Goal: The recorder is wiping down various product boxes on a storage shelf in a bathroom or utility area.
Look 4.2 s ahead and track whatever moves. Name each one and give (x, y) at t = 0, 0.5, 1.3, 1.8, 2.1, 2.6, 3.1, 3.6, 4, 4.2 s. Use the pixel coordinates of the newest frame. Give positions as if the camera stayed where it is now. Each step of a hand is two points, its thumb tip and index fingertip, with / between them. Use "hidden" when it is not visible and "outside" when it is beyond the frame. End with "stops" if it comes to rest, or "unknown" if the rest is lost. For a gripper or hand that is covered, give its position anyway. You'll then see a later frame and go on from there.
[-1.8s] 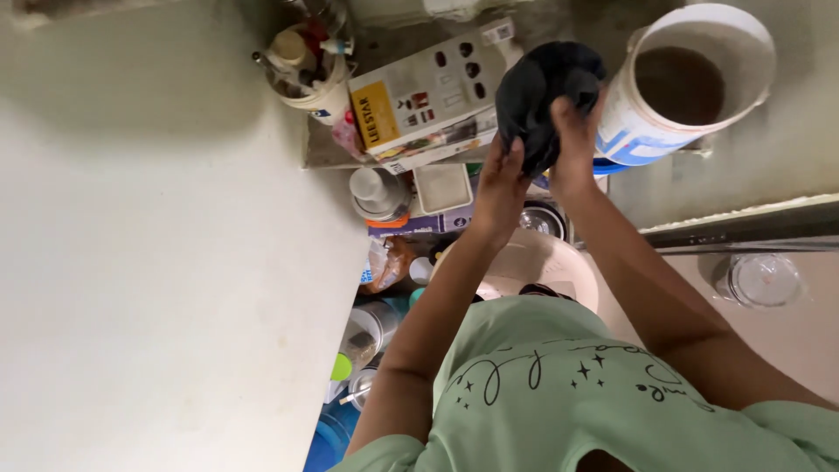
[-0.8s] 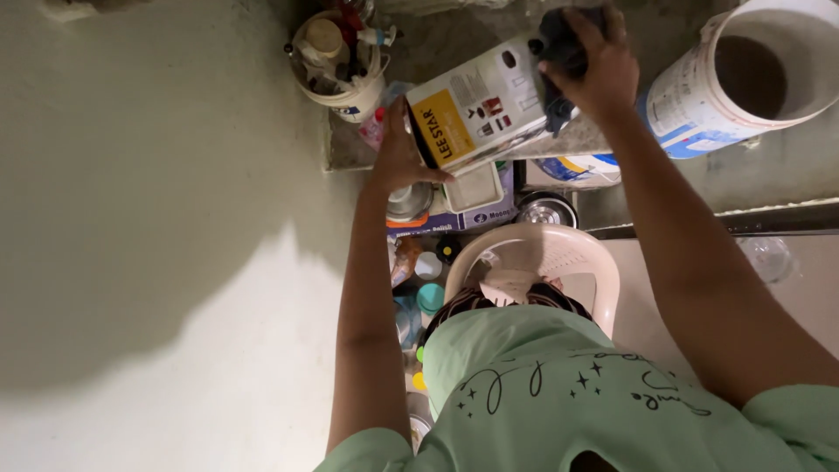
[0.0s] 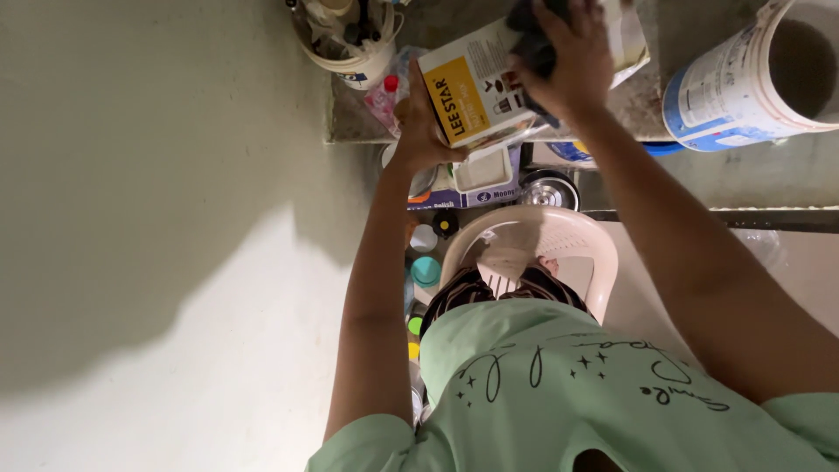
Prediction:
dark grey cloth: (537, 46) (441, 97) (564, 26) (493, 134) (549, 154) (622, 114) (658, 112) stops
white and yellow Lee Star blender box: (518, 76) (540, 57) (531, 72) (543, 72) (539, 81) (496, 89) (519, 81) (533, 77) (534, 77) (518, 68)
left hand: (466, 154)/(410, 61) (456, 152)/(449, 96) (468, 148)/(414, 63) (470, 152)/(418, 67) (474, 154)/(421, 80) (457, 163)/(406, 136) (460, 159)/(409, 131) (469, 159)/(435, 135) (467, 114)/(440, 129) (455, 101)/(432, 119)
right hand: (511, 64)/(538, 4) (439, 128)/(425, 72) (533, 43)/outside (496, 158)/(469, 114) (541, 161)/(527, 136) (602, 127)/(621, 90) (567, 125)/(595, 72) (573, 122)/(595, 95) (581, 60)/(620, 52) (568, 54)/(613, 13)

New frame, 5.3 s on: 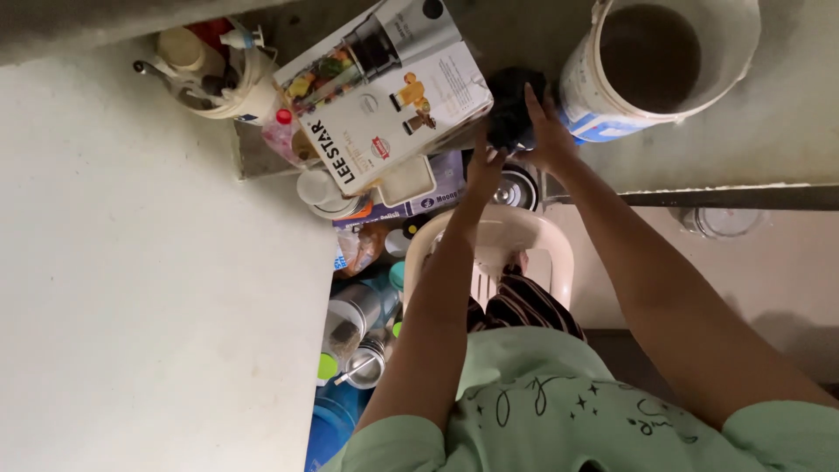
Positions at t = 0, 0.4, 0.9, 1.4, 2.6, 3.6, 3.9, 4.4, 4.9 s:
dark grey cloth: (514, 111) (513, 121) (415, 132) (316, 140) (319, 168) (203, 157) (281, 240) (443, 202) (480, 117)
white and yellow Lee Star blender box: (385, 94) (385, 94) (394, 95) (399, 90) (399, 79) (394, 74) (404, 81) (389, 88) (379, 82)
left hand: (504, 148)/(482, 121) (511, 142)/(515, 143) (399, 171)/(351, 145) (399, 177)/(323, 143) (384, 158)/(320, 135) (386, 163)/(323, 129) (388, 162)/(330, 132) (404, 145)/(382, 119) (423, 147)/(402, 111)
right hand: (515, 159)/(528, 83) (517, 141)/(526, 107) (462, 135)/(461, 101) (376, 147)/(376, 90) (406, 135)/(403, 96) (339, 114)/(336, 66) (412, 150)/(395, 112) (500, 109)/(511, 79) (502, 93)/(525, 70)

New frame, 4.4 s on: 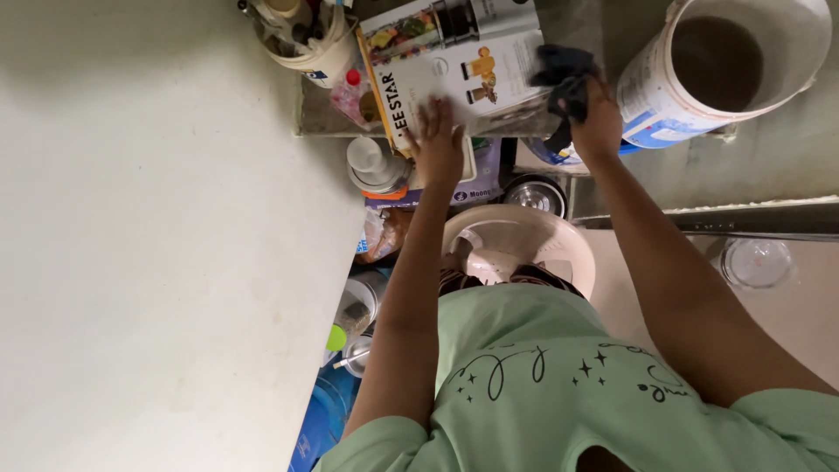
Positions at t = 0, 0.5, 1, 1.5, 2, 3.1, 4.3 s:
dark grey cloth: (564, 85) (587, 44) (581, 51) stops
white and yellow Lee Star blender box: (456, 68) (448, 62) (445, 63) (471, 61) (485, 42) (484, 30) (471, 43)
left hand: (459, 124)/(443, 96) (477, 129)/(466, 89) (440, 107)/(400, 86) (413, 100)/(398, 96) (485, 88)/(405, 38) (490, 87)/(447, 48) (489, 127)/(445, 113)
right hand: (558, 105)/(575, 77) (559, 95)/(585, 78) (544, 67)/(549, 33) (523, 57)/(570, 21) (553, 50)/(561, 40) (532, 44)/(547, 9) (548, 94)/(549, 70)

